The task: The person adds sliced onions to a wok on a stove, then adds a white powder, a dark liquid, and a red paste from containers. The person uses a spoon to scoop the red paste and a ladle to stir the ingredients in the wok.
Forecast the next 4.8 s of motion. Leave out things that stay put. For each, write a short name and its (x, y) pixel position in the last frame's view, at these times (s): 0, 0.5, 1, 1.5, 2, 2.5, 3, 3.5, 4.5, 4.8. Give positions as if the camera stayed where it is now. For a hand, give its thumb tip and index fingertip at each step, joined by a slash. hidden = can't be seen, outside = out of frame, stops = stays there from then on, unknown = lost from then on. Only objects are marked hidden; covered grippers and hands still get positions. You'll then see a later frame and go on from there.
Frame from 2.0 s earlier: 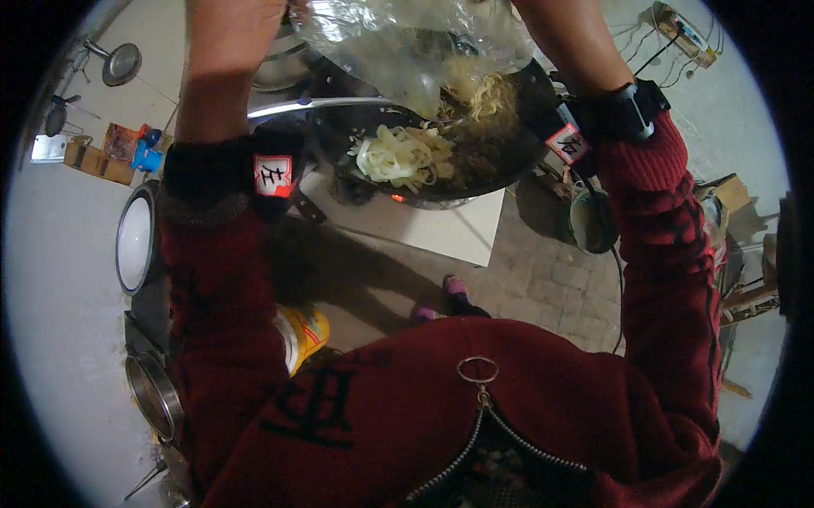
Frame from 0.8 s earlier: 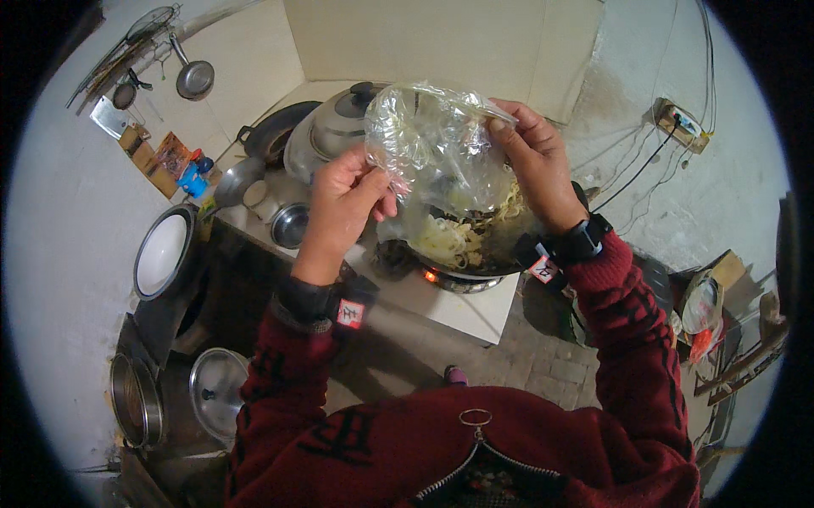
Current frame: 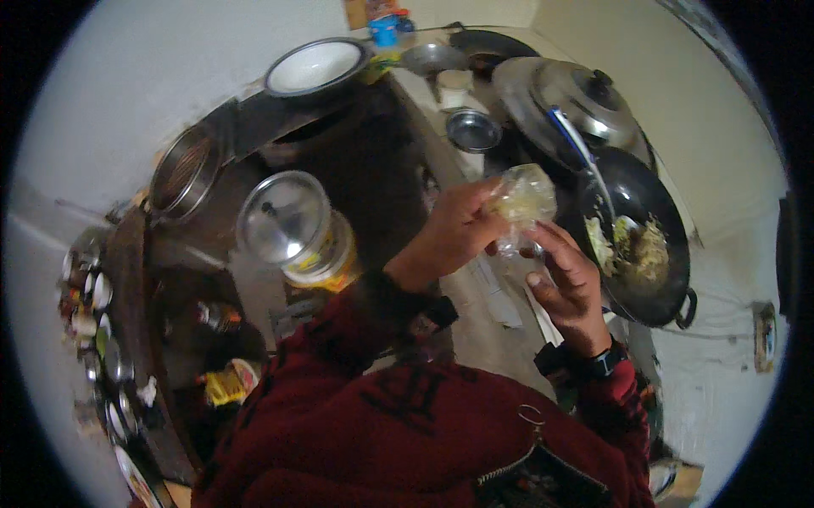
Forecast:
clear plastic bag: (523, 203) (403, 328) (281, 359) (257, 413) (214, 484) (198, 503) outside stops
left hand: (509, 221)/(520, 209) (421, 325)/(431, 308) (292, 360)/(275, 319) (290, 400)/(278, 379) (222, 474)/(215, 467) (210, 505)/(203, 501) outside outside stops
right hand: (527, 282)/(529, 230) (432, 329)/(425, 303) (349, 332)/(338, 317) (285, 401)/(269, 381) (231, 436)/(221, 427) (198, 419)/(195, 413) (179, 436)/(170, 423) (178, 419)/(159, 402) (184, 424)/(160, 408) (182, 425)/(159, 409)

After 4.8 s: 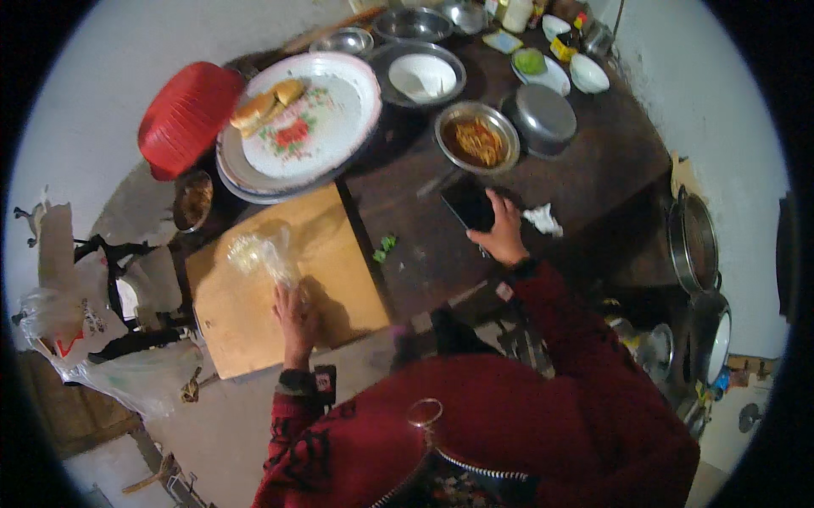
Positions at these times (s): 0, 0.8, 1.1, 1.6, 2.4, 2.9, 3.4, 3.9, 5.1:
black smartphone: (468, 204) (467, 223) (457, 230) (443, 231) stops
steel basin with a white bowl: (416, 75) (416, 75) (416, 75) (416, 75) (416, 75) (414, 76) (422, 68) (436, 25) (417, 20)
left hand: (311, 307)/(300, 282) (308, 309)/(299, 279) (307, 309)/(296, 280) (286, 295)/(283, 274) (400, 129)/(393, 121) (397, 112)/(404, 117) (408, 105)/(410, 102) (414, 51)/(414, 44) (382, 31)/(373, 29)
right hand: (470, 232)/(490, 189) (472, 243)/(482, 202) (468, 243)/(474, 210) (487, 236)/(491, 212) (529, 209)/(523, 206) (532, 208)/(526, 211) stops

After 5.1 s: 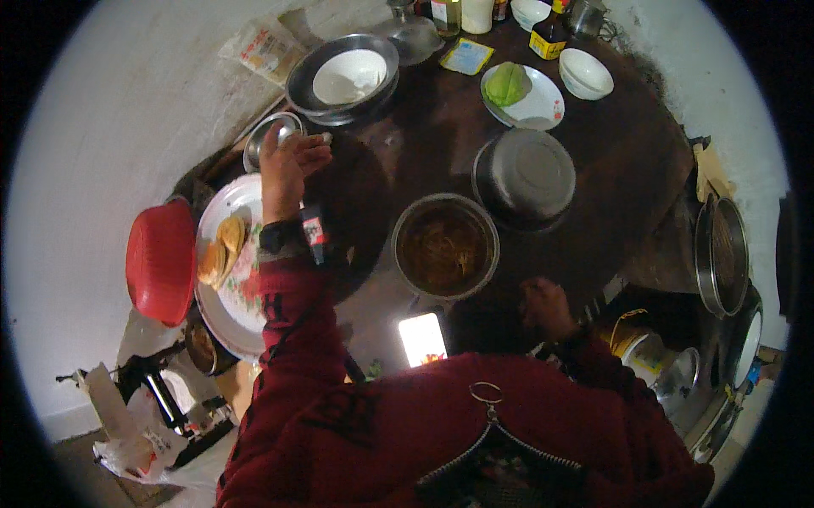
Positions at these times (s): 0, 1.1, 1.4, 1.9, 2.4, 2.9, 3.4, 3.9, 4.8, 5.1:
steel bowl of noodles in red sauce: (445, 248) (437, 240) (333, 228) (259, 266) (252, 271) (252, 271) (252, 271) (252, 271) hidden hidden
left hand: (296, 133)/(291, 123) (293, 360)/(295, 341) (288, 354)/(290, 335) (272, 362)/(276, 344) (288, 369)/(291, 348) (377, 374)/(380, 357) (420, 383)/(430, 370) (544, 429)/(553, 416) (630, 486)/(630, 484) outside
right hand: (528, 288)/(522, 288) (477, 253)/(469, 240) (399, 222)/(390, 211) (295, 250)/(295, 241) (426, 274)/(417, 256) (477, 341)/(471, 330) (509, 398)/(507, 381) (559, 443)/(560, 427) (568, 502)/(574, 495) outside

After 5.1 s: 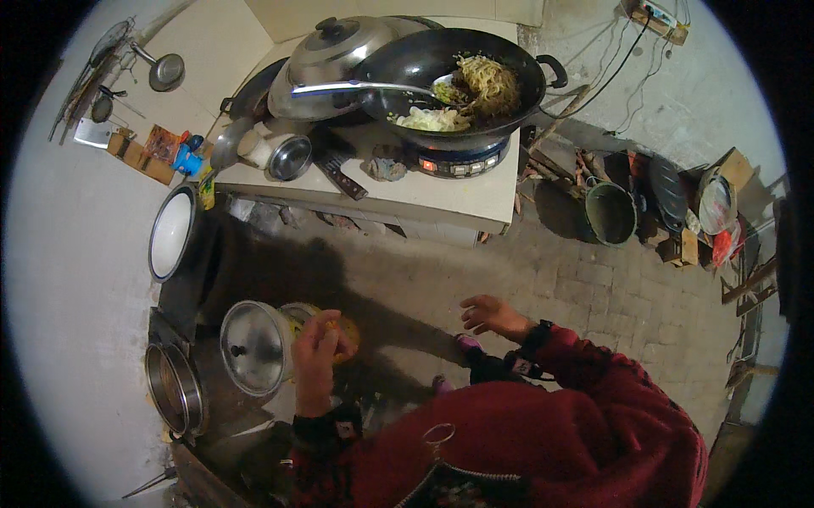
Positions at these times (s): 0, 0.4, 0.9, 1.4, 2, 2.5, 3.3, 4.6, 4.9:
clear jar of white powder: (256, 149) (256, 149) (256, 149) (256, 149) (261, 166) (255, 158) (359, 45) (470, 102) (472, 102)
clear round jar lid: (248, 142) (248, 142) (248, 142) (248, 142) (250, 158) (242, 147) (330, 24) (275, 66) (276, 64)
left hand: (332, 329)/(338, 316) (318, 240)/(326, 227) (293, 192)/(287, 183) (246, 153)/(231, 143) (261, 156)/(249, 138) (250, 152)/(240, 138) (329, 51)/outside (284, 90)/(285, 43) (280, 89)/(285, 46)
right hand: (470, 313)/(462, 308) (491, 277)/(485, 271) (491, 232)/(484, 229) (494, 219)/(490, 217) (480, 236)/(480, 235) (491, 232)/(491, 229) (410, 98)/(430, 23) (464, 125)/(467, 66) (465, 125)/(471, 67)

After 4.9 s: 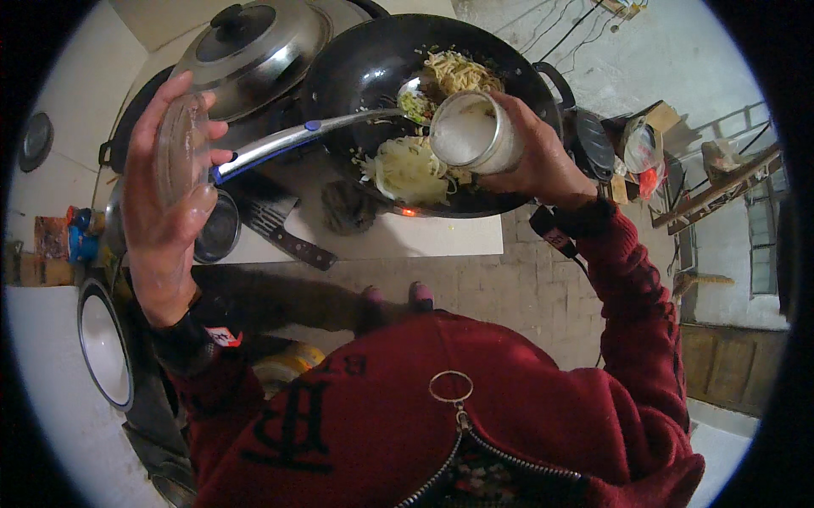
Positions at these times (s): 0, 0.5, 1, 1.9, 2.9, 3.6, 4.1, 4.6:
clear jar of white powder: (474, 133) (481, 130) (479, 127) (477, 131) (494, 133) (355, 251) (125, 285) (152, 245)
clear round jar lid: (182, 149) (173, 165) (178, 160) (180, 152) (277, 128) (324, 240) (88, 298) (131, 240)
left hand: (202, 192)/(181, 84) (195, 202)/(169, 91) (199, 204)/(171, 89) (199, 188)/(180, 83) (315, 186)/(291, 48) (351, 302)/(349, 194) (136, 281)/(101, 235) (148, 234)/(132, 217)
right hand: (484, 180)/(490, 95) (484, 175)/(493, 96) (485, 175)/(492, 95) (483, 176)/(490, 95) (484, 195)/(485, 92) (364, 319)/(322, 218) (337, 291)/(306, 213) (397, 286)/(386, 249)

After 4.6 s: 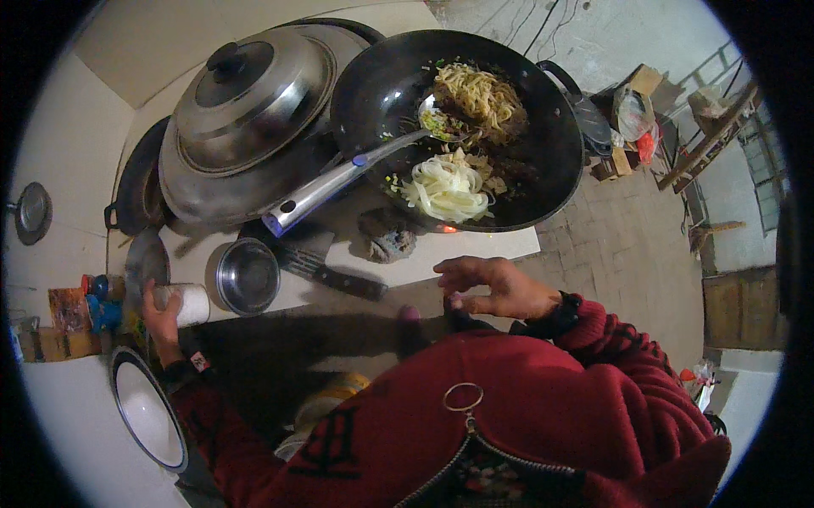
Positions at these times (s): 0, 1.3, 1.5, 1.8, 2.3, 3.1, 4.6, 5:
left hand: (176, 293)/(155, 278) (479, 278)/(481, 278) (513, 270)/(513, 272) (585, 307)/(580, 308) (635, 354)/(630, 352) (627, 447)/(624, 443) outside outside
right hand: (459, 304)/(440, 270) (557, 321)/(554, 317) (576, 349)/(572, 347) (604, 380)/(599, 379) (615, 424)/(612, 422) (589, 487)/(586, 484) outside outside

